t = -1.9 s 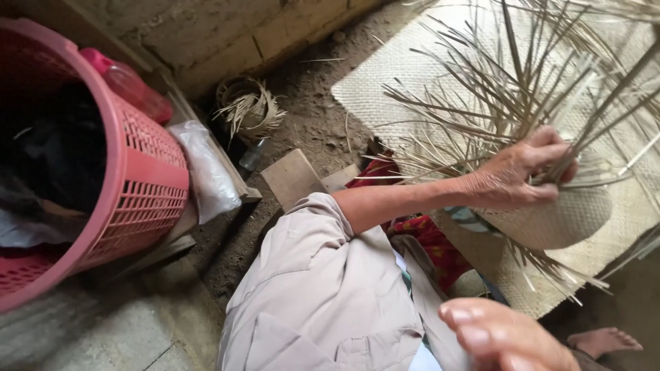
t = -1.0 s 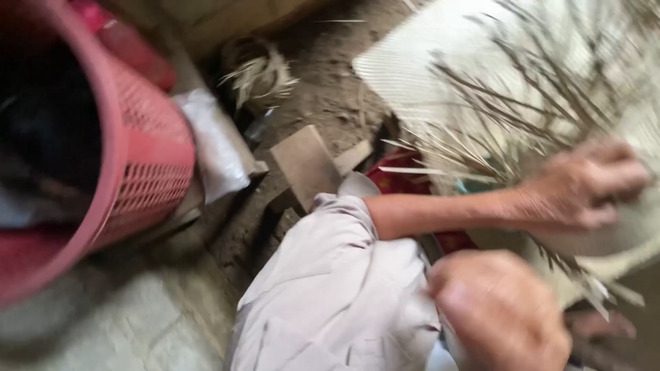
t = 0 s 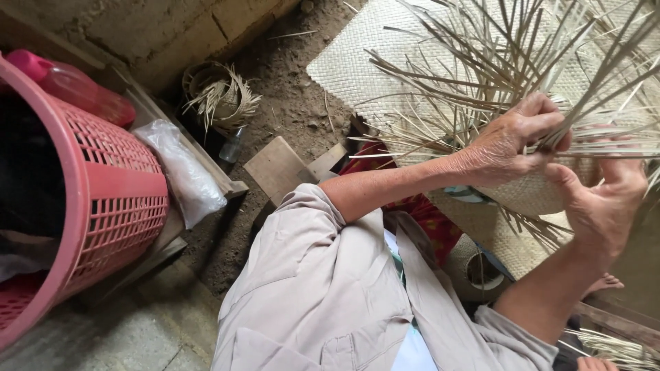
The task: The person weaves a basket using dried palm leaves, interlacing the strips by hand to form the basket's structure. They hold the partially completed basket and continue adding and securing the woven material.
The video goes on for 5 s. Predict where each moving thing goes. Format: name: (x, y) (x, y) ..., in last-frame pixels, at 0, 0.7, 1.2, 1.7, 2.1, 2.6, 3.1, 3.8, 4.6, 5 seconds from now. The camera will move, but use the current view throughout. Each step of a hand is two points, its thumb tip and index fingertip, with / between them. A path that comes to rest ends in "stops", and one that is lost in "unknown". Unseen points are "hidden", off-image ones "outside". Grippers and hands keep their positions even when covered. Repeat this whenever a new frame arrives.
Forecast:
partially woven palm leaf basket: (528, 170) (528, 168) (539, 164) (517, 152) (499, 168) (517, 155) (505, 158) (524, 134) (541, 138) (547, 142)
left hand: (556, 161)/(565, 149) (553, 157)/(560, 153) (553, 147)/(547, 122) (558, 119)/(558, 114) (541, 134)/(546, 130) (533, 138)/(544, 126) (547, 144)/(540, 129) (549, 112)/(553, 105) (539, 128)/(547, 115) (544, 125)/(547, 127)
right hand: (545, 165)/(566, 130) (563, 167)/(572, 163) (554, 118)/(576, 107) (547, 126)/(563, 126) unknown

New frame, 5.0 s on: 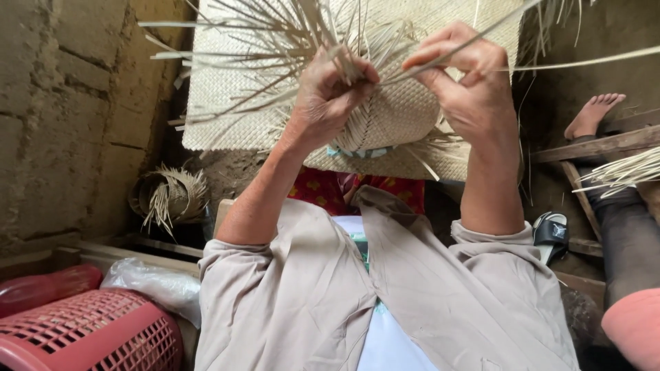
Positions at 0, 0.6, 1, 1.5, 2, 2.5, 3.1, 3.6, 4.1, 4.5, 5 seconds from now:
left hand: (372, 81)/(374, 83) (364, 74)/(362, 65) (360, 65)/(360, 65) (376, 82)/(368, 65) (380, 84)/(378, 78) (368, 77)/(355, 49) (364, 58)/(359, 58) (377, 78)/(371, 59) (379, 71)/(370, 54) (379, 70)/(369, 53) (371, 65)/(375, 60)
right hand: (404, 66)/(404, 66) (362, 54)/(363, 43) (388, 59)/(396, 71) (371, 56)/(393, 62) (390, 75)/(391, 68) (334, 31)/(343, 33) (387, 55)/(395, 64) (379, 86)/(384, 63) (423, 19)/(421, 60) (378, 55)/(393, 63) (384, 6)/(391, 12)

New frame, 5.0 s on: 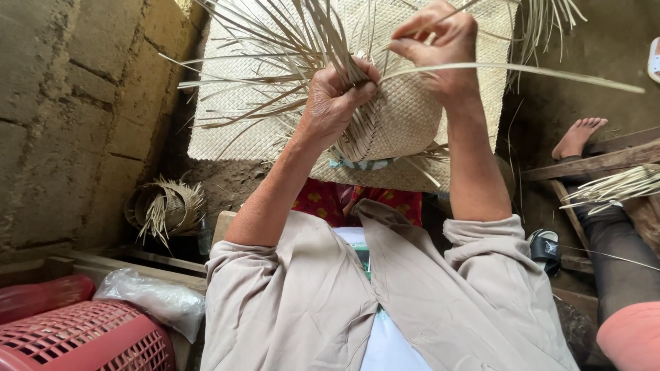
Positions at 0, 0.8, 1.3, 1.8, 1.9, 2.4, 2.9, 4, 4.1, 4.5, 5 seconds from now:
partially woven palm leaf basket: (387, 106) (381, 112) (390, 109) (388, 110) (388, 110) (386, 112) (381, 113) (388, 108) (387, 107) (392, 108) (393, 82)
left hand: (376, 85)/(379, 81) (370, 70)/(363, 67) (379, 87)/(376, 64) (389, 84)/(387, 80) (385, 84)/(385, 82) (379, 80)/(368, 38) (365, 61)/(367, 62) (341, 58)/(313, 23) (303, 35)/(250, 4) (327, 110)/(333, 126) (345, 79)/(343, 88)
right hand: (387, 33)/(394, 39) (379, 72)/(391, 85) (415, 60)/(405, 64) (387, 83)/(387, 76) (395, 77)/(396, 73) (346, 57)/(350, 44) (389, 50)/(392, 61) (443, 81)/(444, 86) (447, 90)/(451, 93) (443, 79)/(406, 95) (461, 70)/(420, 52)

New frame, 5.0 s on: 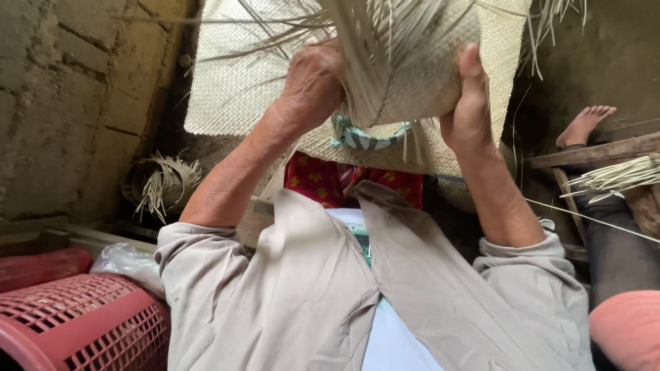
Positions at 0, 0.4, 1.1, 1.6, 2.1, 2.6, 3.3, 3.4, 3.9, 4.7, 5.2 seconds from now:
partially woven palm leaf basket: (400, 64) (387, 93) (369, 89) (382, 103) (393, 87) (395, 87) (387, 81) (393, 80) (428, 82) (424, 71) (430, 65)
left hand: (349, 58)/(346, 68) (362, 92)/(358, 92) (324, 72)/(340, 88) (304, 127)/(291, 113) (431, 150)/(447, 119) (359, 92)/(381, 48) (352, 106)/(371, 44) (346, 103)/(345, 66) (452, 108)/(450, 88) (444, 81)/(446, 84) (464, 79)/(456, 78)
right hand: (476, 53)/(432, 32) (444, 94)/(429, 75) (409, 95)/(401, 57) (439, 99)/(403, 79) (444, 55)/(426, 45) (447, 62)/(435, 62) (411, 117)/(405, 83) (422, 115)/(412, 90) (489, 102)/(476, 101) (482, 78)/(472, 79) (447, 113)/(451, 78)

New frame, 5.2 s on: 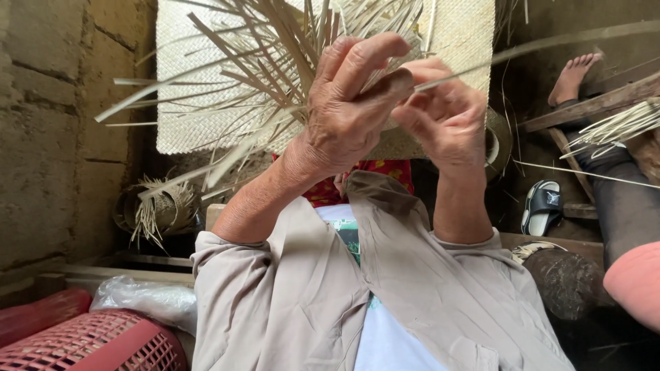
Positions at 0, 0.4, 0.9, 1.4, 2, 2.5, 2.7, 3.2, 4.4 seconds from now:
partially woven palm leaf basket: (371, 67) (366, 75) (349, 88) (357, 81) (336, 77) (333, 90) (340, 100) (340, 101) (349, 92)
left hand: (407, 79)/(402, 77) (326, 98)/(338, 83) (332, 229)/(350, 227) (317, 91)/(335, 64) outside/(333, 326) (289, 348)/(357, 302) (335, 319)/(392, 286) (372, 181)/(390, 166) (337, 121)/(340, 82)
right hand: (399, 115)/(398, 76) (401, 67)/(401, 74) (392, 59)/(393, 60) (399, 50)/(399, 52) (387, 35)/(380, 32) (358, 105)/(369, 68) (374, 89)/(385, 86) (365, 102)/(377, 96) (362, 91)/(371, 89)

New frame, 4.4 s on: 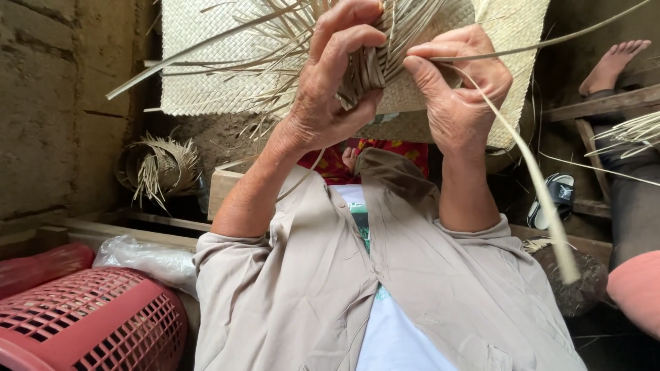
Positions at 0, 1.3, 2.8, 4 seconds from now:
partially woven palm leaf basket: (387, 54) (387, 41) (394, 38) (386, 39)
left hand: (368, 88)/(380, 40) (371, 75)/(371, 42) (381, 66)/(380, 55) (376, 38)/(368, 33)
right hand: (403, 53)/(413, 51) (359, 70)/(346, 54) (394, 55)/(401, 49) (367, 66)/(379, 55)

